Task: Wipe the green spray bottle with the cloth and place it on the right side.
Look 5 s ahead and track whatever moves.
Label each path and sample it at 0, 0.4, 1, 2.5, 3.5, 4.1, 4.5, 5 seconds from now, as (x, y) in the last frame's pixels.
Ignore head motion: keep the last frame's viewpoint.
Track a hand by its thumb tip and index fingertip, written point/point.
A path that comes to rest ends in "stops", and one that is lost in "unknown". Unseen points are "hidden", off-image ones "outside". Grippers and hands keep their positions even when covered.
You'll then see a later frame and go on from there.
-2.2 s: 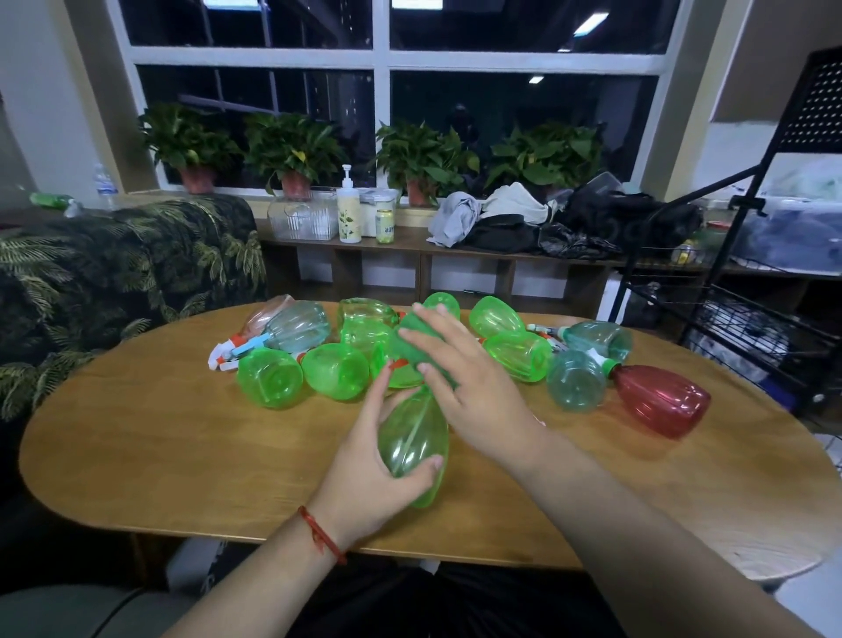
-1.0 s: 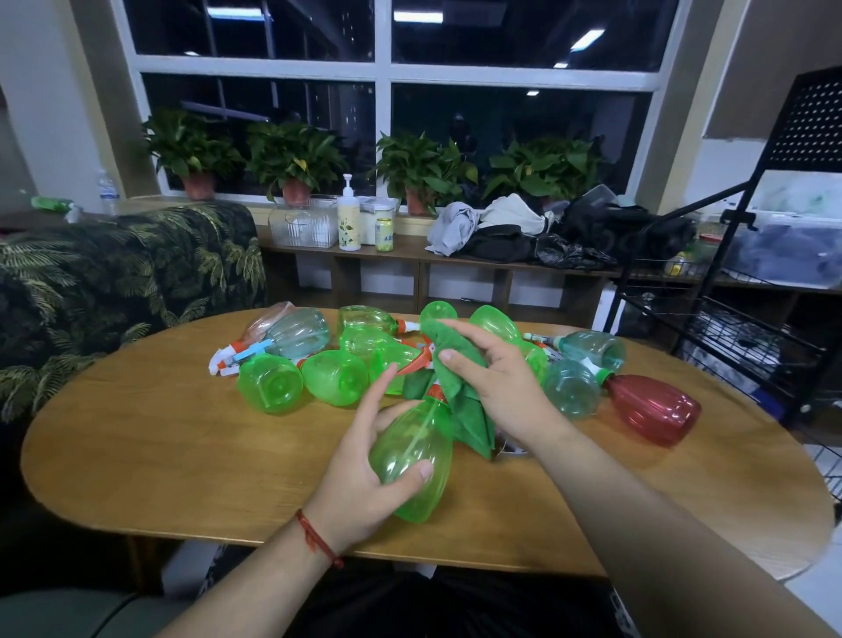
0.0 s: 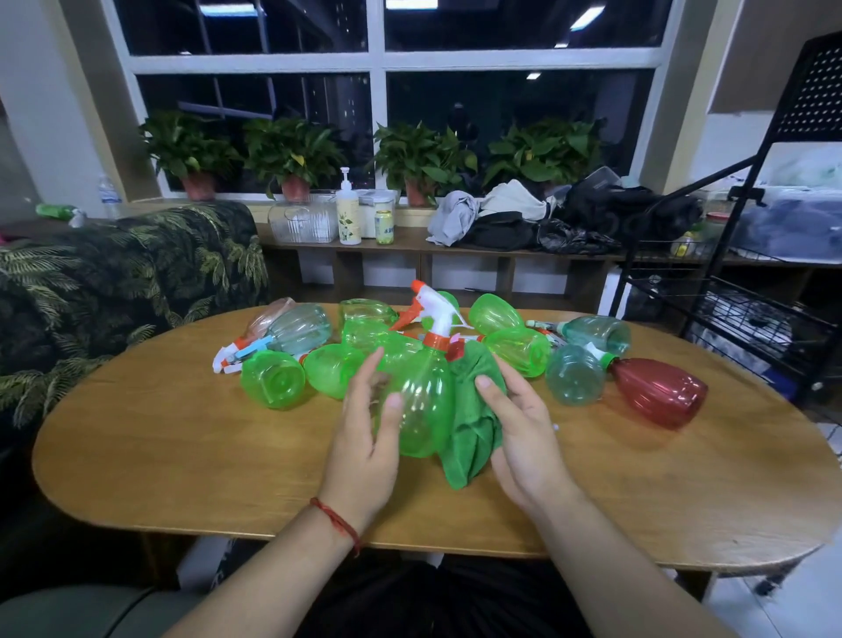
green spray bottle with white and orange trigger: (421, 392) (407, 397) (410, 408) (420, 425) (433, 379) (598, 251) (643, 229) (617, 298)
green cloth: (471, 414) (465, 413) (466, 413) (499, 343) (492, 437) (638, 303) (680, 260) (646, 322)
left hand: (397, 395)/(380, 349) (424, 412)/(389, 369) (426, 414)/(405, 355) (420, 419)/(420, 367) (430, 376)/(414, 341) (592, 252)/(578, 227) (634, 232)/(628, 223) (609, 298)/(603, 290)
right hand: (478, 384)/(470, 357) (470, 389)/(470, 353) (467, 387)/(475, 346) (489, 292)/(477, 283) (472, 379)/(468, 348) (615, 269)/(629, 238) (657, 239)/(676, 212) (625, 306)/(637, 289)

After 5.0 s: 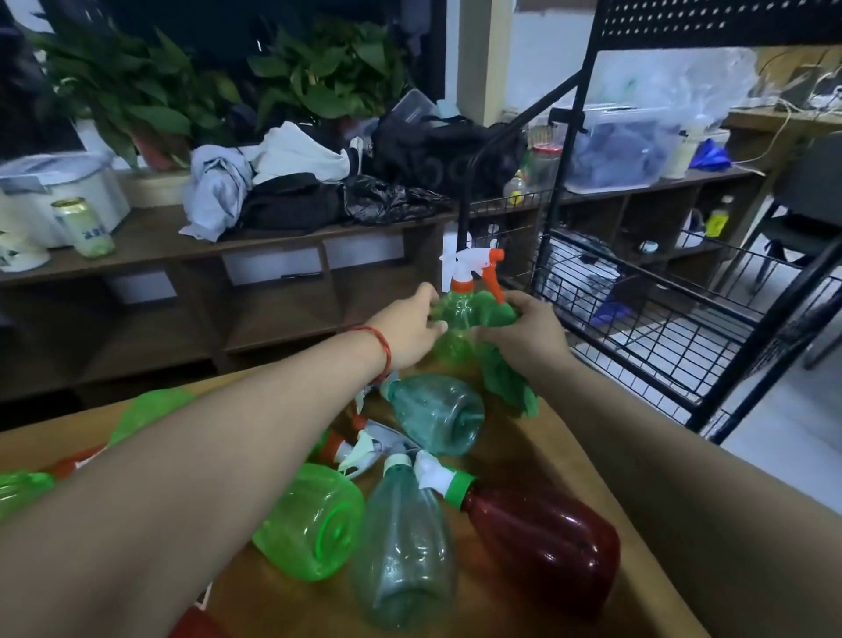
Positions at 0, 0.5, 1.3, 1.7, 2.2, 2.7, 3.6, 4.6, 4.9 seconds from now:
green cloth: (501, 355) (548, 382) (432, 587) outside outside outside outside outside outside
green spray bottle with white and orange trigger: (311, 518) (311, 518) (310, 522) (298, 536) outside outside outside outside outside
left hand: (447, 324)/(437, 308) (419, 351)/(398, 325) (347, 551)/(272, 472) (334, 588)/(273, 511) outside outside outside outside unknown
right hand: (469, 336)/(481, 305) (505, 337)/(516, 304) (420, 510)/(418, 462) outside/(400, 592) outside outside outside outside outside

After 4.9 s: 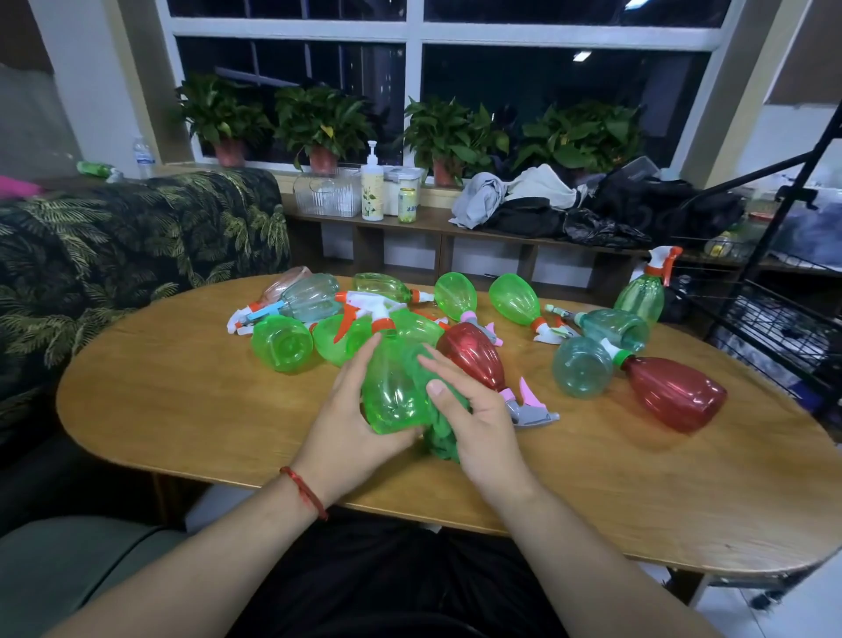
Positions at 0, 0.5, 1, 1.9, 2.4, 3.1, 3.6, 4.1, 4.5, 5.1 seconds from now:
green cloth: (435, 408) (435, 406) (457, 397) (456, 400) (456, 407) (442, 406) (459, 405) (434, 407) (454, 401) (448, 411)
green spray bottle with white and orange trigger: (392, 381) (398, 387) (423, 406) (416, 399) (422, 410) (408, 400) (427, 407) (392, 390) (422, 413) (410, 401)
left hand: (426, 432)/(384, 336) (423, 437)/(391, 344) (444, 461)/(418, 356) (438, 452)/(406, 353) (450, 461)/(417, 356) (440, 447)/(406, 351) (452, 459)/(421, 355) (427, 431)/(382, 340) (450, 469)/(421, 359) (445, 448)/(402, 347)
right hand: (429, 387)/(418, 361) (426, 386)/(417, 360) (456, 373)/(441, 351) (445, 376)/(433, 348) (451, 382)/(436, 355) (438, 385)/(426, 358) (453, 378)/(442, 353) (427, 402)/(415, 369) (448, 382)/(436, 354) (441, 388)/(431, 358)

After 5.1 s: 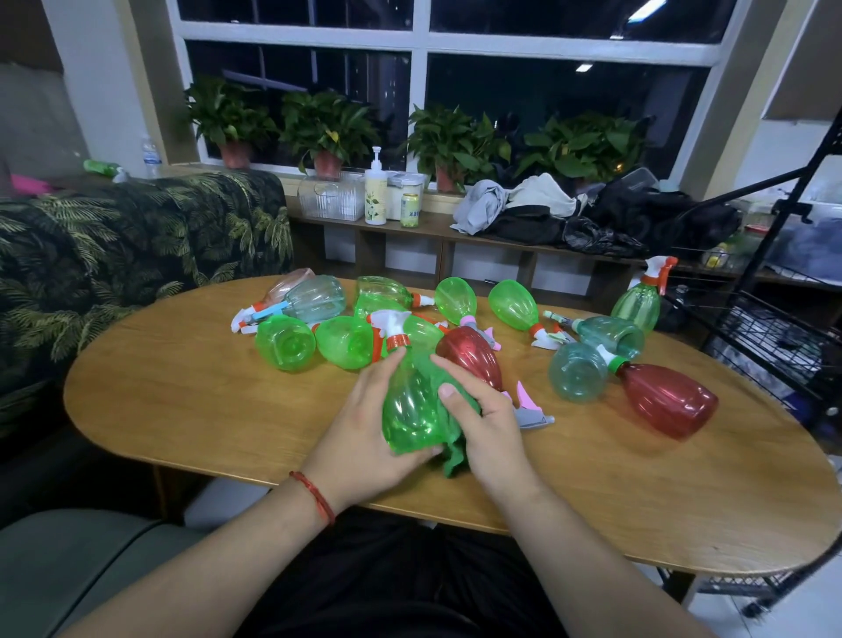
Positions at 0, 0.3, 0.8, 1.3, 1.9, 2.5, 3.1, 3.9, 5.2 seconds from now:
green cloth: (447, 410) (424, 406) (452, 408) (451, 413) (453, 408) (448, 413) (460, 406) (435, 420) (440, 416)
green spray bottle with white and orange trigger: (410, 400) (388, 389) (422, 411) (411, 397) (422, 409) (407, 398) (430, 415) (385, 384) (397, 388)
left hand: (444, 446)/(404, 348) (420, 421)/(379, 340) (449, 462)/(418, 361) (444, 444)/(399, 346) (450, 464)/(418, 360) (441, 443)/(398, 347) (454, 472)/(428, 364) (426, 417)/(373, 339) (440, 429)/(392, 343)
right hand: (441, 389)/(432, 359) (416, 410)/(407, 377) (445, 383)/(434, 357) (441, 384)/(434, 356) (450, 381)/(439, 354) (437, 395)/(430, 363) (453, 380)/(442, 356) (419, 407)/(412, 375) (437, 394)/(425, 362)

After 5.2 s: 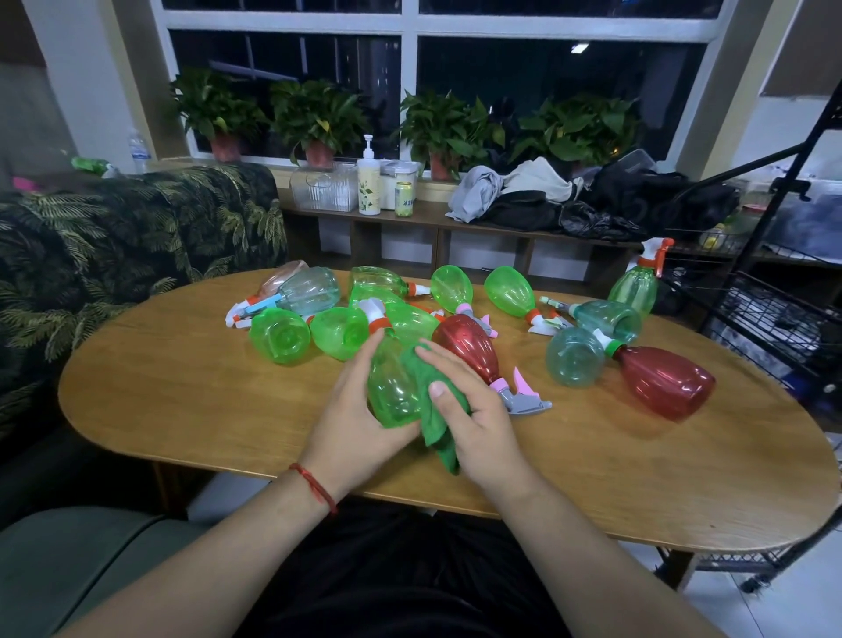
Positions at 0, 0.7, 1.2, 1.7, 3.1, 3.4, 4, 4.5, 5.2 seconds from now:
green cloth: (435, 404) (457, 398) (428, 404) (463, 400) (449, 406) (440, 410) (459, 403) (452, 408) (447, 415)
green spray bottle with white and orange trigger: (392, 378) (424, 395) (387, 376) (432, 402) (401, 380) (393, 379) (421, 392) (405, 381) (399, 369)
left hand: (436, 417)/(385, 333) (453, 449)/(411, 343) (428, 413)/(379, 330) (460, 455)/(424, 346) (437, 430)/(397, 335) (435, 421)/(395, 332) (452, 443)/(420, 341) (443, 432)/(404, 333) (442, 408)/(390, 323)
right hand: (432, 383)/(419, 351) (448, 372)/(435, 344) (424, 391)/(412, 358) (457, 366)/(442, 344) (440, 371)/(433, 342) (430, 384)/(422, 350) (449, 369)/(437, 342) (441, 373)/(432, 343) (444, 375)/(437, 347)

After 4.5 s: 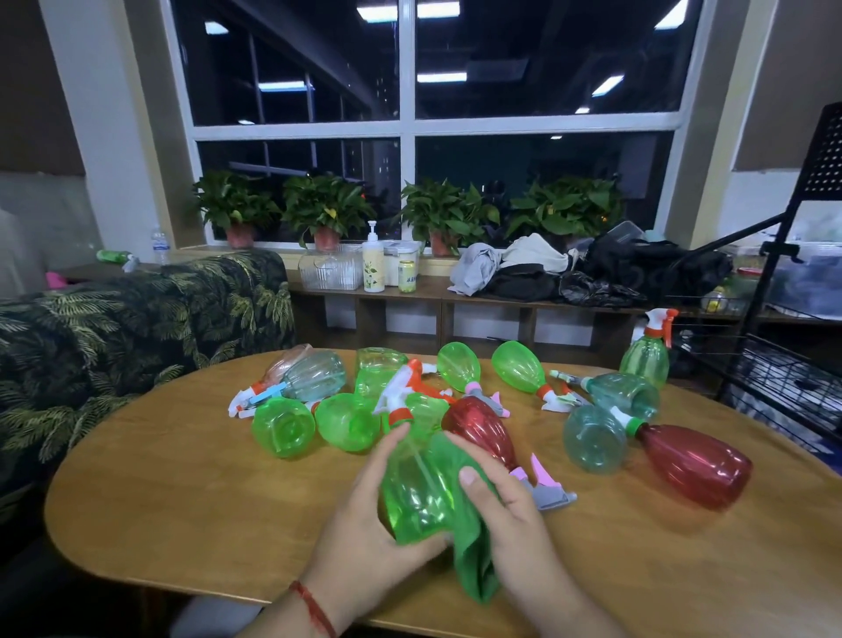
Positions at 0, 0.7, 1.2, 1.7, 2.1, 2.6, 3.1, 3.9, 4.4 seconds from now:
green cloth: (468, 513) (463, 519) (457, 504) (475, 500) (482, 504) (474, 507) (450, 524) (440, 469) (440, 465)
green spray bottle with white and orange trigger: (416, 483) (408, 467) (402, 467) (423, 459) (422, 433) (406, 428) (385, 467) (377, 507) (367, 500)
left hand: (461, 543)/(412, 427) (457, 511)/(398, 415) (415, 447)/(394, 422) (451, 446)/(402, 423) (448, 458)/(420, 414) (425, 438)/(400, 391) (392, 455)/(373, 403) (378, 492)/(381, 440) (363, 489)/(364, 433)
right hand: (455, 471)/(442, 437) (458, 472)/(448, 439) (447, 487)/(437, 447) (487, 455)/(477, 419) (502, 454)/(477, 438) (493, 461)/(474, 442) (445, 482)/(444, 456) (422, 428)/(401, 404) (431, 419)/(416, 393)

